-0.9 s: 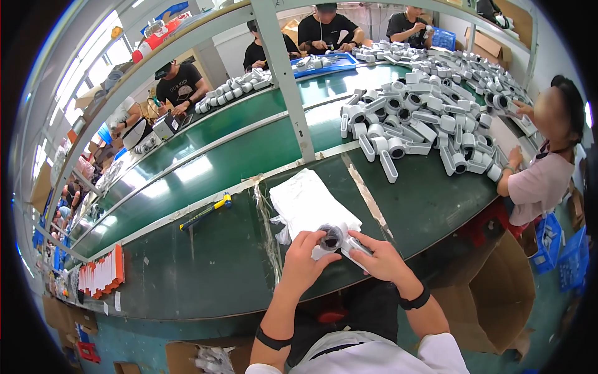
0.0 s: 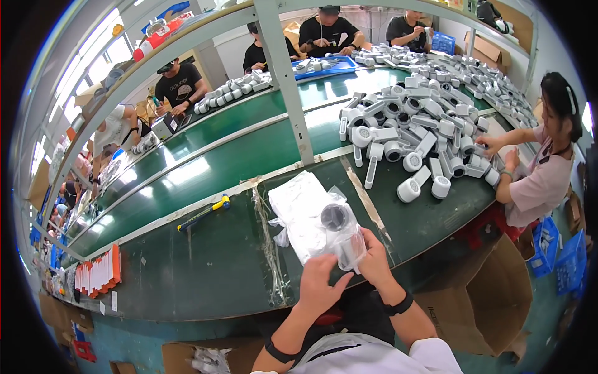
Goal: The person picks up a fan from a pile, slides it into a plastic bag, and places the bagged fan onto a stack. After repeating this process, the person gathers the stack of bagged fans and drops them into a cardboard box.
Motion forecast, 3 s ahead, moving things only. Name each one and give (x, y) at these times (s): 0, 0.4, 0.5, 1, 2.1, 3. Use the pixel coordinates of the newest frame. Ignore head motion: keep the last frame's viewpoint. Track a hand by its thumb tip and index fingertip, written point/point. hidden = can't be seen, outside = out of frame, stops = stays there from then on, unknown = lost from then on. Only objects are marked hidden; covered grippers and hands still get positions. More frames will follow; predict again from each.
white handheld fan: (340, 234) (330, 238) (331, 237) (327, 236) (292, 249) (204, 264)
clear plastic bag: (337, 234) (325, 234) (327, 233) (324, 234) (291, 247) (205, 264)
left hand: (348, 271)/(343, 260) (316, 258)/(314, 254) (313, 257)/(311, 253) (317, 262)/(313, 259) (287, 253)/(300, 244) (211, 276)/(201, 275)
right hand: (349, 238)/(351, 228) (343, 240)/(334, 244) (344, 239)/(334, 242) (344, 233)/(335, 240) (311, 250)/(306, 241) (337, 278)/(331, 270)

